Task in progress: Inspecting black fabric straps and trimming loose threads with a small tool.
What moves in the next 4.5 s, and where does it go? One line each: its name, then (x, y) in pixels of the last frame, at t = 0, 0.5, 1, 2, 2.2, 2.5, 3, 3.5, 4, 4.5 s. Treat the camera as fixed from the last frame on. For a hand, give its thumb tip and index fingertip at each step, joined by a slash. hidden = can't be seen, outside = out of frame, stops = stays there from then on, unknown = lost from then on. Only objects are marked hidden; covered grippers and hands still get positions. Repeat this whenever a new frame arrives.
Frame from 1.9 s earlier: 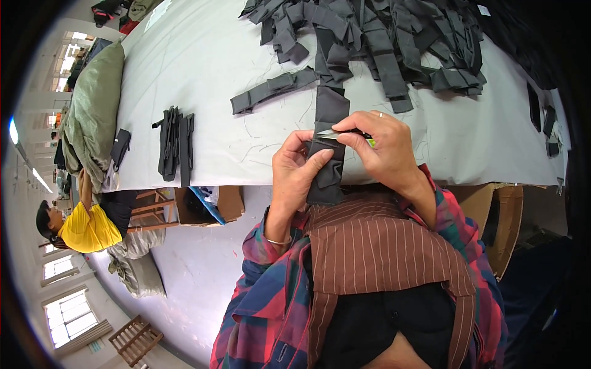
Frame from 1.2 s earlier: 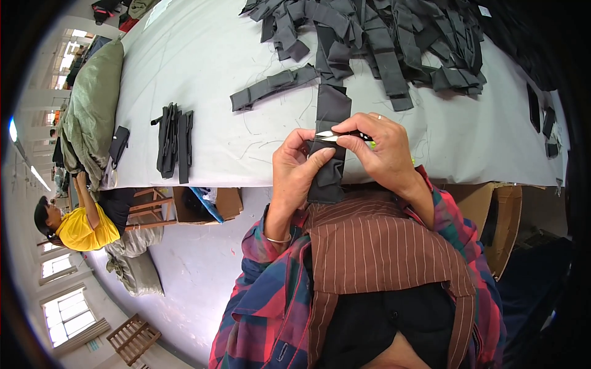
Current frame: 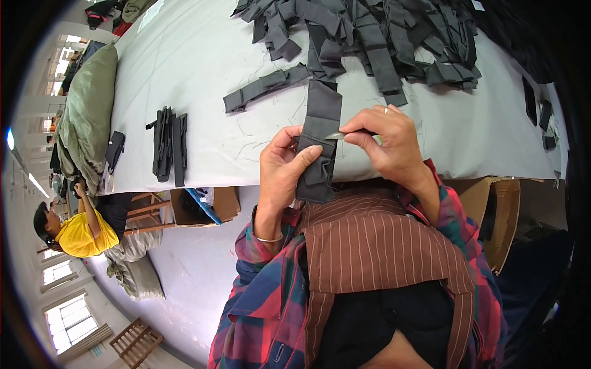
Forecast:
black fabric strap: (319, 138) (318, 131) (273, 124) (298, 112) (309, 117) (317, 122) (296, 115) (293, 113) (287, 111) (294, 112)
thread snips with neon yellow cord: (349, 135) (369, 120) (359, 130) (336, 180) (339, 141) (341, 129) (359, 138) (341, 151) (357, 139) (354, 141)
left hand: (319, 148)/(312, 129) (317, 145)/(309, 127) (271, 133)/(267, 131) (319, 142)/(295, 121) (324, 148)/(310, 127) (327, 142)/(316, 129) (303, 130)/(290, 121) (304, 129)/(289, 122) (295, 130)/(280, 121) (300, 132)/(286, 120)
right hand: (347, 137)/(350, 128) (353, 124)/(357, 123) (348, 133)/(348, 120) (346, 166)/(331, 165) (335, 145)/(332, 136) (331, 138)/(328, 122) (357, 146)/(352, 128) (339, 159)/(339, 147) (352, 147)/(351, 135) (350, 150)/(347, 138)

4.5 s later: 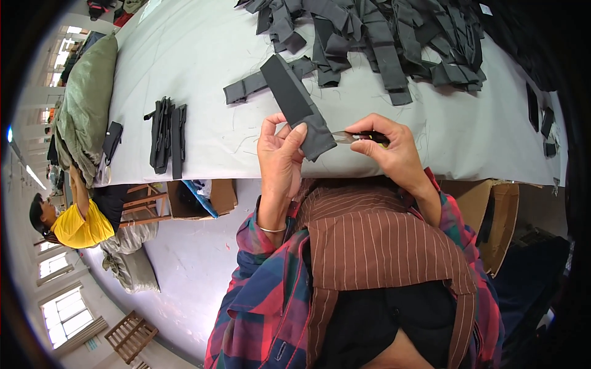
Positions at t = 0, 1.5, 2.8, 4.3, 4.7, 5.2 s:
black fabric strap: (297, 105) (337, 158) (333, 154) (334, 155) stops
thread snips with neon yellow cord: (358, 137) (359, 115) (360, 106) (354, 106) (349, 107) (340, 112)
left hand: (303, 126)/(289, 113) (323, 120)/(338, 106) (317, 121)/(331, 112) (329, 120)/(330, 111) (330, 122)/(335, 114) (334, 124)/(336, 114)
right hand: (354, 146)/(351, 133) (340, 121)/(342, 123) (358, 113)/(354, 98) (355, 112)/(352, 96) (355, 112)/(352, 104) (341, 112)/(337, 101)

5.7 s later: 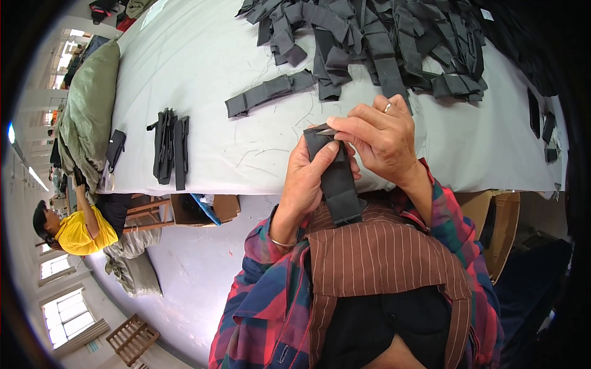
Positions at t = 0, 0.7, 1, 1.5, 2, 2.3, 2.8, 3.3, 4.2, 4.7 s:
black fabric strap: (336, 175) (332, 175) (333, 177) (337, 175) (333, 174) (332, 177) (324, 168) (322, 172) (323, 180) (325, 182)
thread snips with neon yellow cord: (338, 132) (340, 142) (344, 124) (341, 129) (356, 122) (343, 143) (357, 125) (340, 156) (329, 172) (325, 164)
left hand: (334, 143)/(335, 133) (319, 143)/(319, 117) (317, 137)/(329, 124) (323, 136)/(337, 130) (323, 138)/(324, 119) (312, 136)/(321, 122) (305, 126)/(313, 138) (300, 127)/(308, 135) (305, 133)/(312, 147) (307, 133)/(312, 149)
right hand: (341, 134)/(337, 124) (342, 147)/(331, 130) (338, 136)/(339, 121) (338, 134)/(343, 126) (349, 129)/(355, 117) (342, 153)/(333, 136) (341, 134)/(342, 121) (337, 161)/(337, 151) (329, 181)/(329, 168) (325, 174)/(326, 161)

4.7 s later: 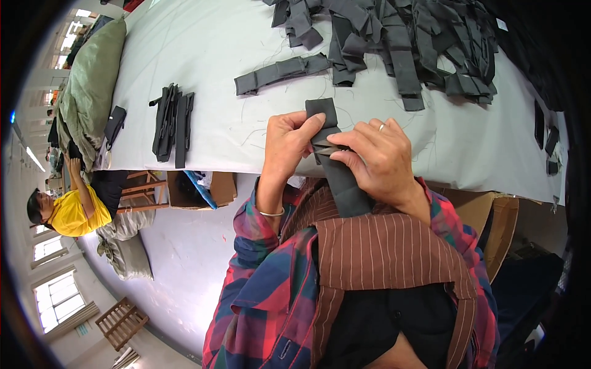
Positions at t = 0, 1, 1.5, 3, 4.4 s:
black fabric strap: (334, 166) (334, 161) (329, 155) (320, 106) (344, 103)
thread snips with neon yellow cord: (338, 148) (383, 112) (368, 147) (356, 174) (391, 133)
left hand: (320, 114)/(323, 132) (333, 147)/(312, 124) (324, 138)/(315, 122) (310, 135)/(305, 116) (333, 137)/(317, 100)
right hand: (337, 157)/(339, 144) (360, 123)/(359, 109) (342, 150)/(346, 151) (357, 162)/(348, 160) (369, 139)/(375, 143)

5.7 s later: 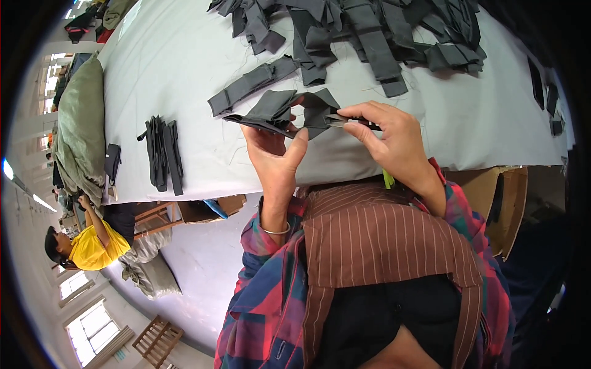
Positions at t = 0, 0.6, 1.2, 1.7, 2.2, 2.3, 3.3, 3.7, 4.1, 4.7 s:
black fabric strap: (279, 111) (293, 114) (295, 120) (297, 119) (285, 114) (296, 125) (301, 145) (298, 146) (302, 147) (304, 146)
thread snips with neon yellow cord: (351, 121) (356, 122) (354, 129) (333, 125) (334, 127) (353, 123) (327, 112) (333, 129) (335, 139) (334, 128)
left hand: (304, 128)/(268, 97) (321, 135)/(279, 101) (321, 140)/(280, 111) (326, 142)/(280, 111) (318, 132)/(277, 100) (294, 124)/(273, 102) (295, 136)/(301, 111) (283, 135)/(297, 127) (295, 140)/(298, 130) (300, 152)/(287, 110)
right hand: (350, 126)/(348, 113) (356, 128)/(361, 123) (355, 134)/(357, 128) (339, 130)/(335, 119) (344, 126)/(340, 121) (358, 125)/(350, 119) (338, 115)/(334, 104) (342, 133)/(334, 122) (339, 143)/(329, 135) (341, 131)/(335, 122)

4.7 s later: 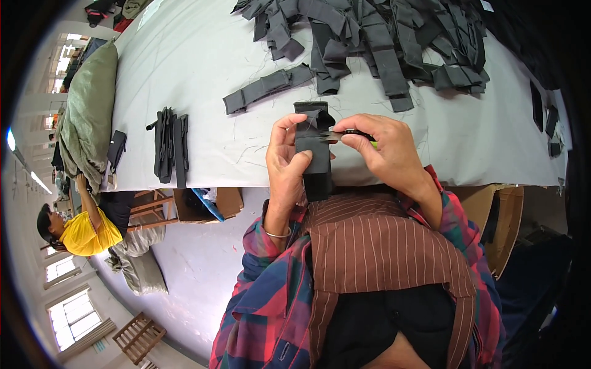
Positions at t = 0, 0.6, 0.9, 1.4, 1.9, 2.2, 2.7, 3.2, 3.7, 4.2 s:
black fabric strap: (314, 149) (319, 148) (320, 153) (348, 164) (334, 163) (318, 149) (321, 146) (322, 148) (323, 146) (328, 145)
thread snips with neon yellow cord: (344, 135) (339, 134) (369, 93) (358, 109) (361, 104) (364, 151) (360, 149) (355, 151) (353, 155) (346, 155)
left hand: (309, 155)/(301, 114) (316, 158)/(311, 111) (313, 159)/(306, 125) (343, 165)/(343, 154) (343, 182)/(334, 139) (328, 165)/(311, 122) (332, 162)/(313, 119) (336, 167)/(316, 120) (333, 165)/(314, 122) (342, 171)/(328, 125)
right hand: (350, 138)/(346, 130) (339, 137)/(336, 130) (378, 100)/(361, 88) (352, 115)/(353, 108) (356, 113)/(358, 101) (363, 155)/(358, 146) (360, 150)/(363, 145) (358, 153)/(360, 149) (354, 160)/(356, 150) (339, 159)/(342, 146)

